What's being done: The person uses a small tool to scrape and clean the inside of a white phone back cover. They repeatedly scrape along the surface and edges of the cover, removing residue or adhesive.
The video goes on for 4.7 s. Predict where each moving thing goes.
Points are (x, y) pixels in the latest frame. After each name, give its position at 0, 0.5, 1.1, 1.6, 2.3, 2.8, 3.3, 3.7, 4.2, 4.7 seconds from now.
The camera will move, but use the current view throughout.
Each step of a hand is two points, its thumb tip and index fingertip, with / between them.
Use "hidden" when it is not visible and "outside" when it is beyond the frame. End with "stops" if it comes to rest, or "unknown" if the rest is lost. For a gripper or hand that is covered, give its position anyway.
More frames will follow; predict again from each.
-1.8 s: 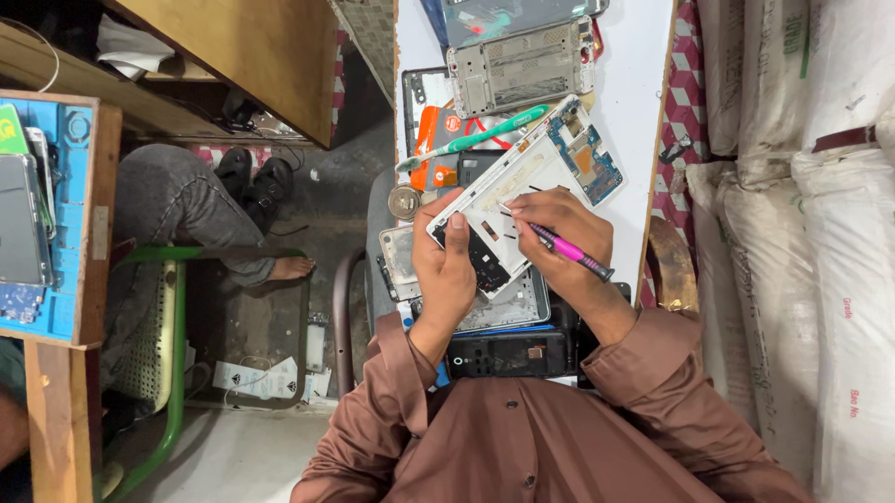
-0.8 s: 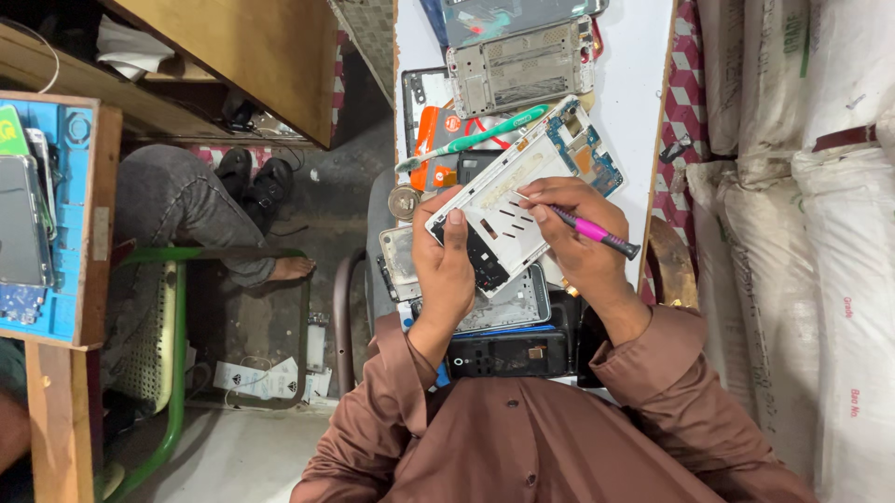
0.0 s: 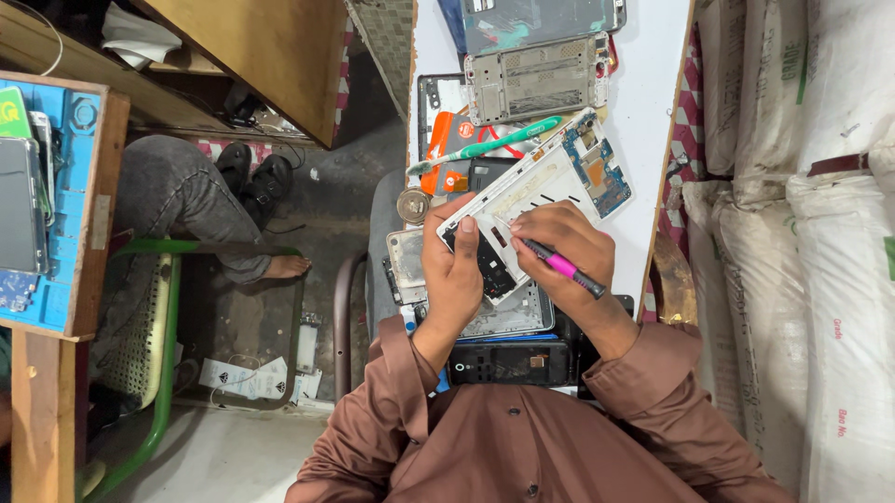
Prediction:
pink and black screwdriver: (557, 261) (568, 252) (558, 263) (563, 261) stops

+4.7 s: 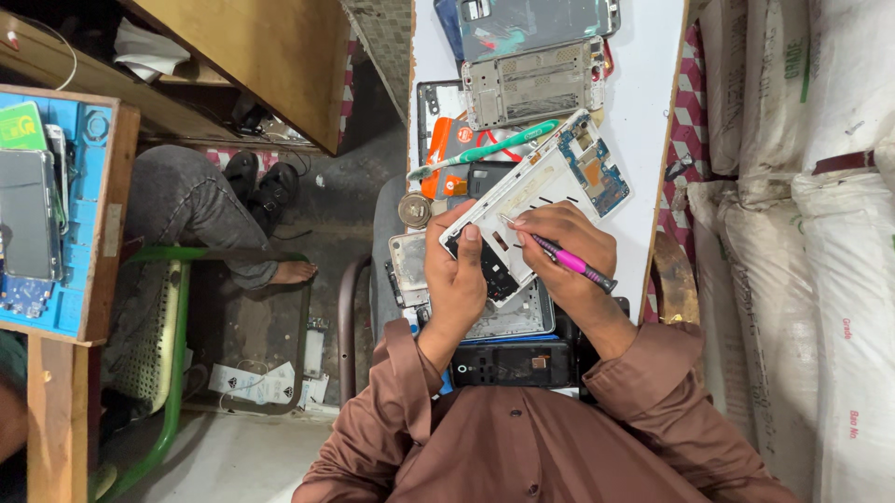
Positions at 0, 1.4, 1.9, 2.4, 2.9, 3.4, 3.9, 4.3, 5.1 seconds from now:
pink and black screwdriver: (566, 258) (560, 262) (566, 260) (572, 255) (570, 256) (576, 251) (574, 255) (587, 249) (589, 260)
right hand: (519, 237)/(521, 223) (515, 244)/(519, 234) (519, 239)/(520, 225) (527, 236)/(527, 220) (522, 238)/(524, 224) (530, 228)/(533, 215) (527, 233)/(529, 219) (538, 226)/(540, 215) (541, 233)/(533, 218)

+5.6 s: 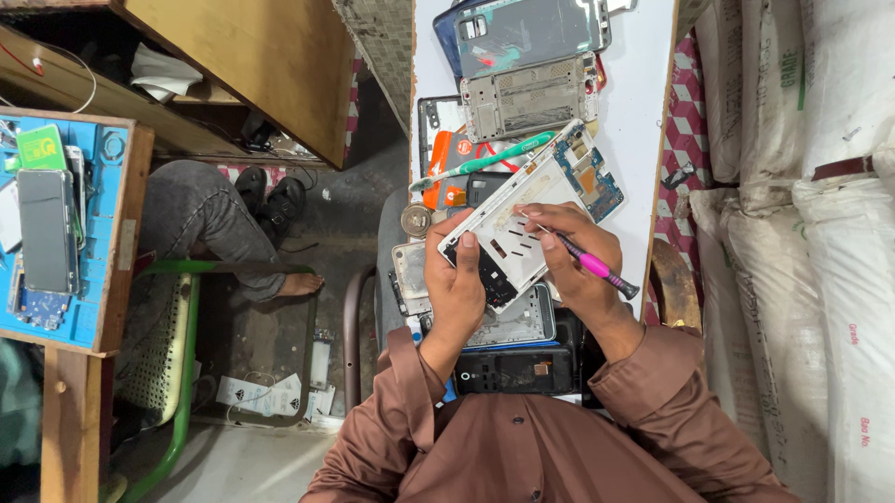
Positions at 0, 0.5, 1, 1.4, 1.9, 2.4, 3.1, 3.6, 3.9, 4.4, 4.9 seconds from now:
pink and black screwdriver: (590, 261) (589, 267) (740, 251) (792, 230) (823, 232) (828, 243) (812, 239) (800, 239) (810, 253) (646, 246) (538, 276)
right hand: (542, 235)/(530, 216) (540, 235)/(534, 226) (747, 230)/(675, 218) (800, 197)/(737, 214) (853, 195)/(761, 165) (852, 200)/(770, 151) (867, 207)/(737, 221) (838, 199)/(739, 222) (864, 224)/(736, 198) (590, 224)/(597, 210) (507, 268)/(507, 250)

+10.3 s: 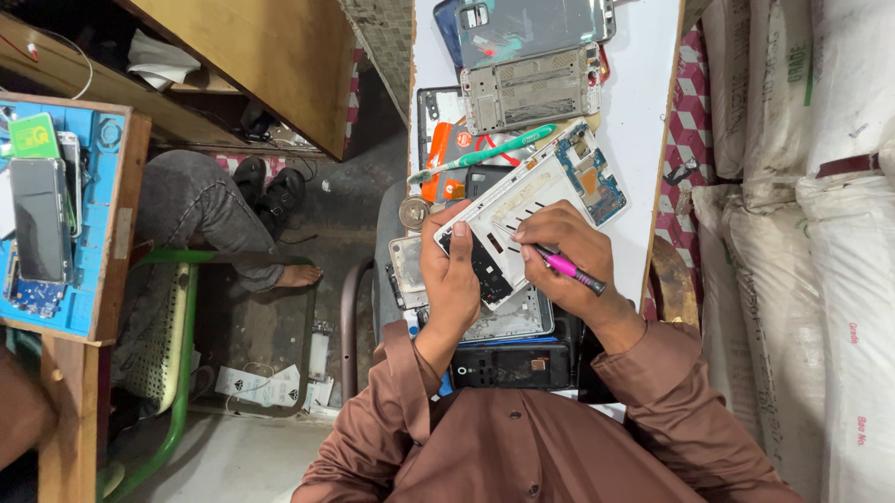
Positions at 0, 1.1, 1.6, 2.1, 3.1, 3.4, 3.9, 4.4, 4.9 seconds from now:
pink and black screwdriver: (558, 261) (561, 265) (560, 259) (557, 261) (591, 239) (567, 261) (617, 231) (615, 231) (611, 237)
left hand: (459, 225)/(466, 210) (458, 224)/(465, 209) (459, 225)/(465, 209) (459, 226)/(465, 210) (468, 226)/(470, 211) (467, 227)/(469, 211) (479, 231)/(464, 208) stops
right hand: (526, 248)/(526, 237) (525, 251)/(525, 243) (526, 246)/(525, 233) (522, 243)/(525, 231) (553, 220)/(556, 201) (529, 247)/(531, 232) (584, 212)/(594, 194) (581, 211)/(588, 197) (578, 215)/(587, 201)

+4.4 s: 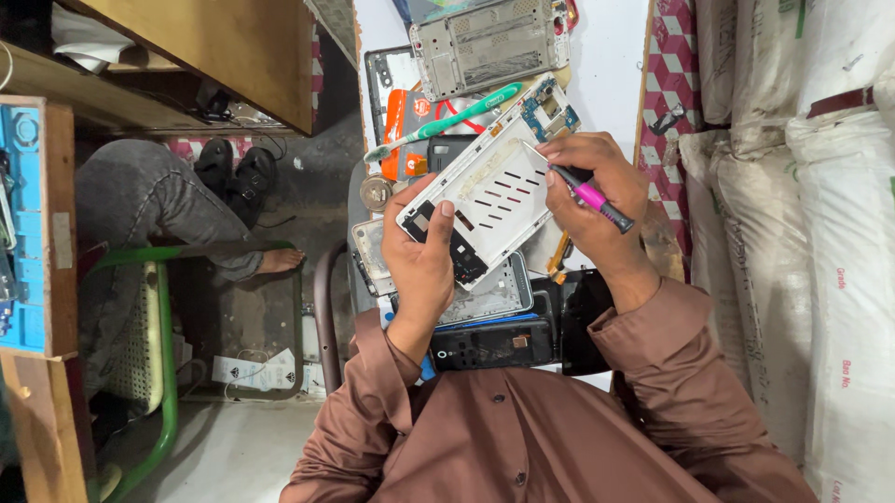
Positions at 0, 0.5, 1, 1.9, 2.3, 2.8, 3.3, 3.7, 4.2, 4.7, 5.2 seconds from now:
pink and black screwdriver: (586, 193) (582, 200) (593, 198) (607, 191) (588, 201) (584, 204) (531, 238) (533, 234) (548, 221) (533, 234) (531, 232)
right hand: (549, 175)/(555, 158) (546, 179)/(553, 163) (549, 178)/(554, 166) (561, 168)/(565, 153) (550, 184)/(552, 170) (546, 183)/(551, 167) (491, 223)/(490, 208) (491, 214)/(492, 202) (505, 203)/(508, 192) (489, 215)/(489, 204) (488, 217)/(488, 206)

